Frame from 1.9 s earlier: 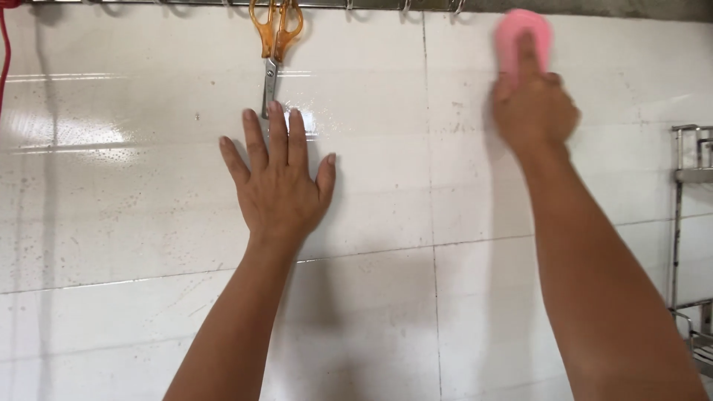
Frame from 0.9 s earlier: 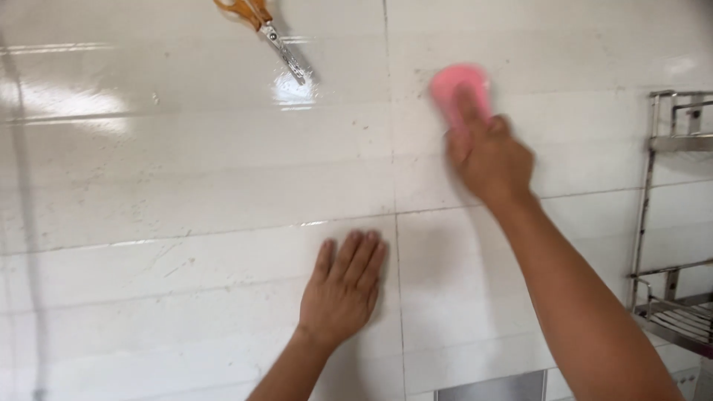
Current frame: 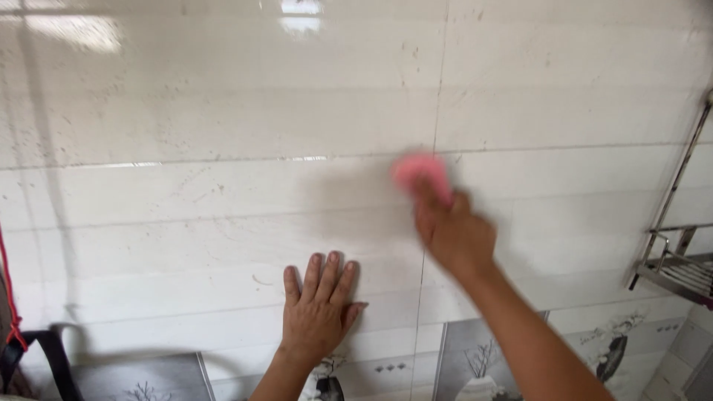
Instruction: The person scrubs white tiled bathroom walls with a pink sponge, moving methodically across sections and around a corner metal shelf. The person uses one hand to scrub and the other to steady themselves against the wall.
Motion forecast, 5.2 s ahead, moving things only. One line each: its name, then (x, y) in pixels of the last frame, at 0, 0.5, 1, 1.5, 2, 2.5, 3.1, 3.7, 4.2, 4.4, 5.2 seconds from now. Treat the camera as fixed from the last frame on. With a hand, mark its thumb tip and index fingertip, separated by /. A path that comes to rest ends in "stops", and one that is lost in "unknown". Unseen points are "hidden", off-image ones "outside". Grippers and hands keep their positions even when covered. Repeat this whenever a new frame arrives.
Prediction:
pink scrubbing sponge: (421, 178) (419, 270) (363, 285) (263, 215) (291, 97) (301, 134) (258, 199) (155, 118) (107, 106) (219, 153) (143, 179)
left hand: (363, 305)/(350, 263) (363, 333)/(364, 286) (377, 336)/(362, 301) (301, 229)/(236, 208) (308, 127)/(300, 100) (323, 160)/(305, 133) (267, 225)/(250, 198) (184, 150)/(153, 113) (136, 127)/(107, 114) (209, 167)/(212, 145) (175, 201)/(139, 178)
right hand: (420, 212)/(423, 177) (419, 292)/(418, 268) (369, 323)/(381, 268) (383, 263)/(395, 217) (387, 251)/(413, 212) (388, 252)/(422, 211) (386, 250)/(418, 208) (301, 182)/(300, 141) (279, 149)/(277, 106) (279, 143)/(282, 100) (287, 189)/(286, 148)

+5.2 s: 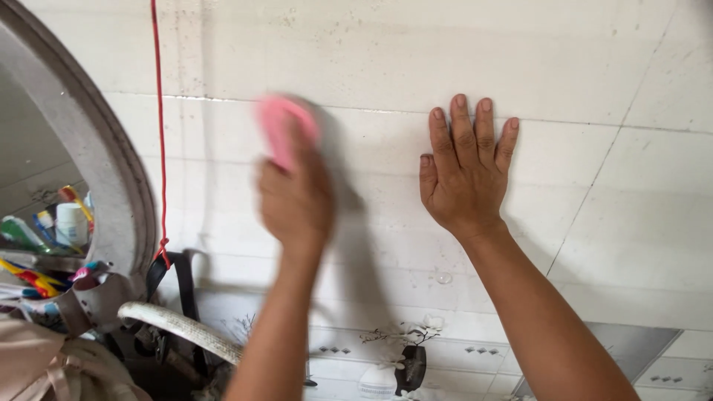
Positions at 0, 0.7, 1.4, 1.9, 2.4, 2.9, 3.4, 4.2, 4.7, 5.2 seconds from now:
pink scrubbing sponge: (287, 129) (384, 242) (384, 293) (331, 306) (243, 334) (285, 337) (262, 370) (317, 378) (320, 362) (359, 302)
left hand: (309, 155)/(288, 128) (387, 253)/(395, 234) (371, 298)/(389, 287) (345, 317)/(312, 300) (261, 322)/(223, 331) (305, 335)/(305, 346) (281, 361)/(286, 372) (334, 368)/(303, 384) (343, 358)/(298, 360) (367, 312)/(362, 315)
right hand: (428, 155)/(436, 109) (441, 204)/(427, 180) (472, 256)/(457, 240) (482, 284)/(483, 250) (477, 287)/(484, 255) (480, 285)/(492, 254) (475, 294)/(486, 260) (475, 294)/(488, 261) (475, 296)/(486, 267) (476, 299)/(488, 268)

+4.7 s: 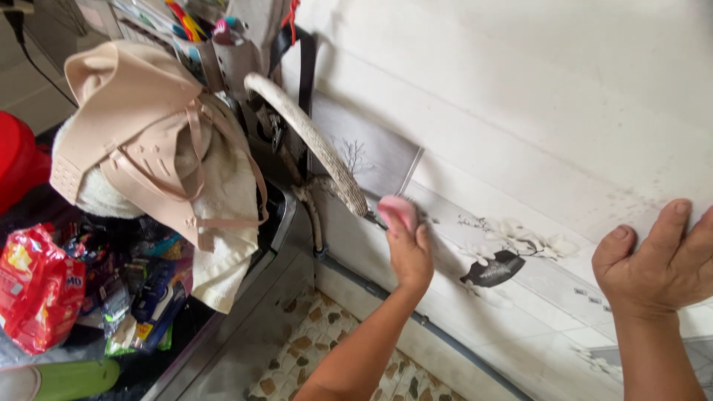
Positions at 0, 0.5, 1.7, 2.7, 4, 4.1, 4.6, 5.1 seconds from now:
pink scrubbing sponge: (397, 215) (469, 174) (456, 197) (421, 56) (458, 191) (496, 230) (544, 226) (544, 230)
left hand: (420, 222)/(378, 204) (475, 188)/(464, 191) (468, 207)/(441, 205) (457, 98)/(423, 59) (475, 214)/(465, 194) (498, 248)/(502, 236) (537, 243)/(557, 235) (544, 253)/(559, 240)
right hand: (630, 229)/(683, 201) (628, 234)/(683, 205) (615, 228)/(667, 195) (613, 225)/(654, 193) (579, 265)/(585, 247) (577, 273)/(584, 254) (631, 314)/(676, 291) (686, 364)/outside

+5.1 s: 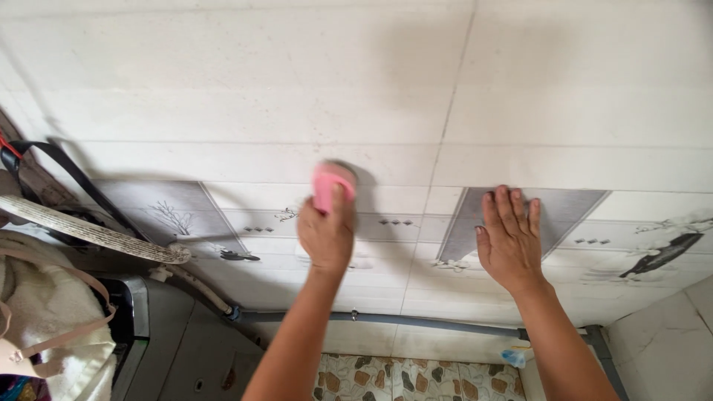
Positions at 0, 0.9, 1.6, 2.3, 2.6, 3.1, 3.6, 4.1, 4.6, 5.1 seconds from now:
pink scrubbing sponge: (333, 187) (417, 230) (454, 272) (449, 211) (516, 175) (629, 184) (624, 194) (634, 173) (697, 180) outside
left hand: (347, 203)/(343, 188) (407, 239)/(431, 230) (424, 257)/(422, 230) (392, 194)/(395, 167) (386, 197)/(386, 167) (391, 193)/(379, 162) (396, 190)/(385, 159) (410, 183)/(392, 149) (587, 176)/(609, 140) (589, 174)/(611, 139)
right hand: (478, 224)/(479, 194) (475, 274)/(485, 240) (442, 272)/(475, 247) (436, 223)/(461, 195) (486, 175)/(515, 169) (589, 180)/(650, 183) (595, 185)/(650, 183) (617, 172)/(672, 162) (673, 184)/outside (683, 150)/outside

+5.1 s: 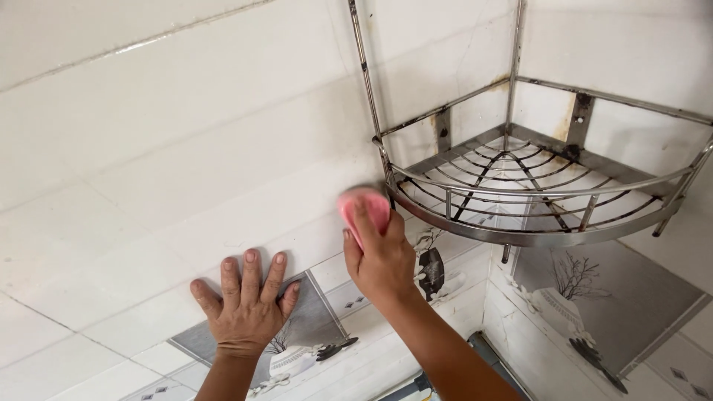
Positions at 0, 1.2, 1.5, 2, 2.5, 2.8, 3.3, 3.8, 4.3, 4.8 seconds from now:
pink scrubbing sponge: (364, 212) (331, 119) (330, 176) (317, 138) (341, 211) (408, 258) (425, 235) (456, 225) (585, 211) (541, 226)
left hand: (298, 286)/(280, 258) (288, 280)/(272, 250) (286, 279)/(271, 247) (283, 276)/(266, 246) (284, 274)/(266, 245) (286, 271)/(271, 241) (395, 216)/(407, 199) (396, 209)/(409, 186) (477, 238)/(490, 209) (466, 232)/(485, 205)
right hand: (348, 238)/(358, 210) (306, 141)/(325, 95) (307, 187)/(324, 147) (298, 155)/(311, 111) (328, 229)/(334, 199) (400, 281)/(405, 246) (425, 250)/(435, 221) (441, 246)/(450, 212) (532, 226)/(583, 193) (512, 247)/(541, 214)

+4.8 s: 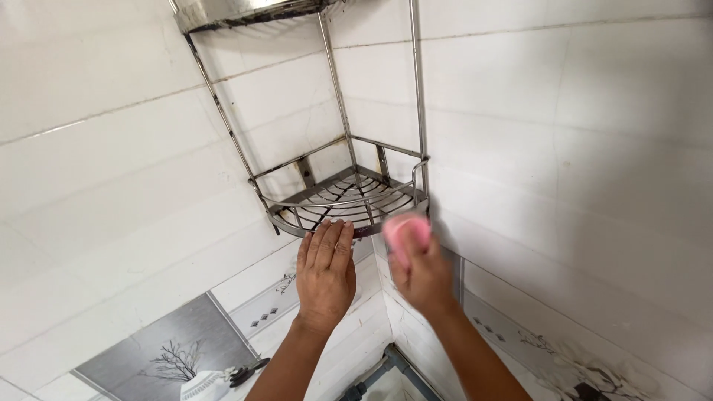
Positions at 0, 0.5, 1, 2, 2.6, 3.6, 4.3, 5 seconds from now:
pink scrubbing sponge: (405, 235) (405, 233) (388, 206) (342, 263) (344, 237) (273, 245) (285, 239) (283, 205)
left hand: (347, 246)/(351, 222) (348, 246)/(346, 221) (349, 245)/(346, 220) (363, 272)/(318, 252) (364, 256)/(335, 234) (285, 256)/(270, 234) (293, 255)/(283, 233) (298, 226)/(280, 201)
right hand: (388, 255)/(402, 225) (392, 252)/(407, 222) (377, 230)/(382, 197) (393, 227)/(386, 210) (380, 230)/(396, 226) (385, 231)/(396, 226) (383, 226)/(395, 217) (382, 233)/(394, 225)

